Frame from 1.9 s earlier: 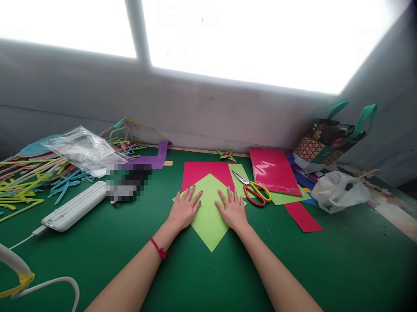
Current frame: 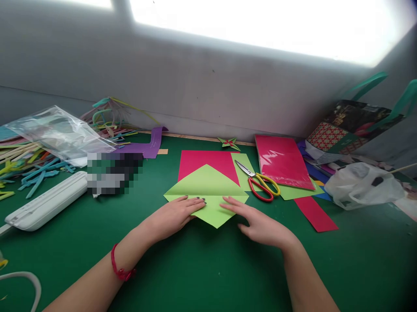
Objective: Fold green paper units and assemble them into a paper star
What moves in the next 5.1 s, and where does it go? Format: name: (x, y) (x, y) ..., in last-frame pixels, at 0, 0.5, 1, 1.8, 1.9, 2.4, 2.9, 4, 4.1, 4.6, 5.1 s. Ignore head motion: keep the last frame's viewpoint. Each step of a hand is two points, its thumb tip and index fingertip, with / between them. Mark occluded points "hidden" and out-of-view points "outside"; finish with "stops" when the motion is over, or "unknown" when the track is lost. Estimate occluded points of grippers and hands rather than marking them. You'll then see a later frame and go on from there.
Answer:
left hand: (195, 214)/(208, 204) (199, 209)/(197, 218) (201, 212)/(198, 211) (210, 221)/(215, 204) (209, 221)/(216, 204) (209, 216)/(214, 202) (208, 217)/(214, 202) unknown
right hand: (241, 224)/(222, 206) (227, 217)/(225, 217) (224, 209)/(228, 217) (223, 208)/(228, 218) (222, 208)/(228, 218) (221, 209)/(228, 218) (221, 209)/(227, 218) (221, 209)/(227, 218) (221, 210)/(227, 218) (212, 214)/(216, 194) (229, 216)/(229, 199)

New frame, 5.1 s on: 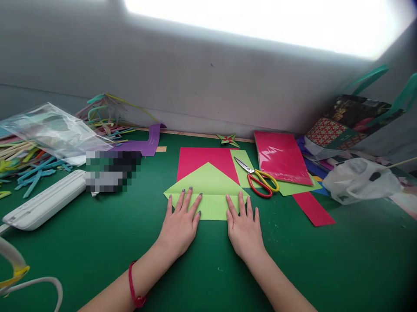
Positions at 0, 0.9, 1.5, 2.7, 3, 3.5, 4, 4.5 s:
light green square paper sheet: (208, 193) (208, 193) (208, 194) (212, 180) (207, 210) (205, 222) (203, 221) (206, 216)
left hand: (199, 213)/(202, 195) (216, 216)/(215, 196) (215, 224)/(216, 196) (197, 188)/(197, 182) (188, 189)/(190, 188) (192, 187)/(192, 188) (205, 202)/(205, 186) (205, 200)/(200, 183)
right hand: (228, 212)/(229, 195) (223, 205)/(222, 186) (231, 194)/(228, 183) (236, 201)/(231, 190) (276, 180)/(270, 170) (211, 213)/(206, 191) (214, 210)/(209, 194) unknown

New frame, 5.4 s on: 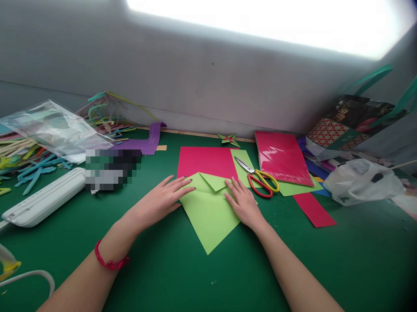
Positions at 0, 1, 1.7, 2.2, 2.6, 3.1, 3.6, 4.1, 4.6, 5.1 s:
light green square paper sheet: (211, 205) (210, 197) (206, 215) (205, 208) (206, 204) stops
left hand: (181, 202)/(197, 191) (202, 207)/(207, 201) (202, 202)/(208, 188) (200, 200)/(209, 189) (202, 197)/(209, 189) (204, 198)/(210, 191) (210, 193)/(216, 185) (207, 195)/(216, 184) (210, 202)/(216, 183) unknown
right hand: (227, 195)/(226, 180) (232, 217)/(227, 218) (232, 224)/(222, 225) (221, 216)/(225, 223) (219, 214)/(226, 222) (219, 212)/(226, 220) stops

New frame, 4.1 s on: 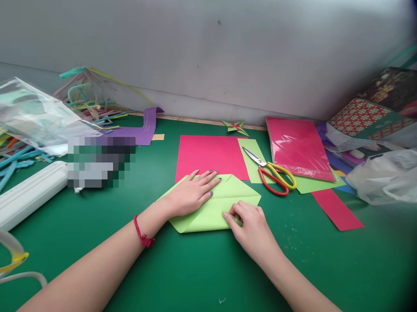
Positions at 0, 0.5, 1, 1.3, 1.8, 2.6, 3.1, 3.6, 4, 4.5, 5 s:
left hand: (212, 194)/(223, 180) (216, 202)/(223, 179) unknown
right hand: (227, 212)/(233, 222) (227, 212)/(233, 222) (227, 212)/(234, 222) (226, 212)/(233, 222) (227, 215)/(230, 212) (212, 221)/(212, 227) (192, 230)/(207, 223) (207, 215)/(206, 218) (241, 229)/(234, 238) (226, 203)/(229, 212) (225, 207)/(227, 214)

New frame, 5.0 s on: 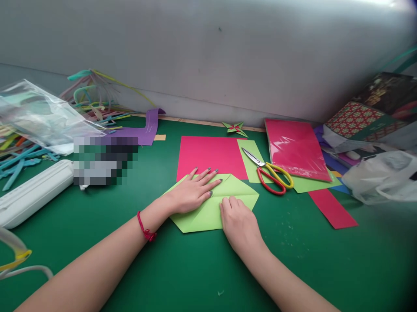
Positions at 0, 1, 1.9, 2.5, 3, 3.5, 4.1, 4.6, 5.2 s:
left hand: (212, 193)/(222, 180) (214, 201)/(215, 179) (198, 194)/(193, 176) unknown
right hand: (224, 205)/(226, 211) (222, 205)/(225, 210) (213, 198)/(214, 180) (223, 201)/(218, 183) (236, 219)/(228, 218) (233, 210)/(235, 216) (233, 207)/(235, 207) (229, 219)/(231, 224) (229, 211)/(234, 216)

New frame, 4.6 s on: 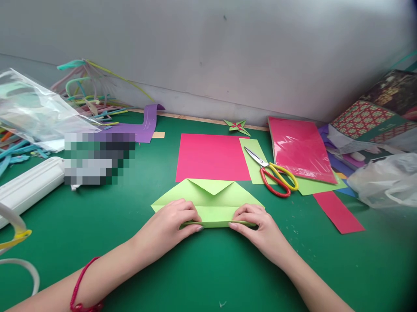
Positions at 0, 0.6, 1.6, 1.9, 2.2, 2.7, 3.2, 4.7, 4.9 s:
left hand: (200, 226)/(197, 229) (197, 210)/(197, 210) (197, 208)/(194, 213) (194, 212)/(201, 211) (205, 224)/(219, 207) (213, 248)/(225, 215) unknown
right hand: (232, 224)/(233, 229) (232, 214)/(236, 220) (231, 211)/(238, 212) (231, 211)/(238, 212) (231, 210)/(238, 213) (236, 209)/(236, 207) (241, 208)/(237, 200) (230, 193)/(229, 174) (231, 193)/(230, 174)

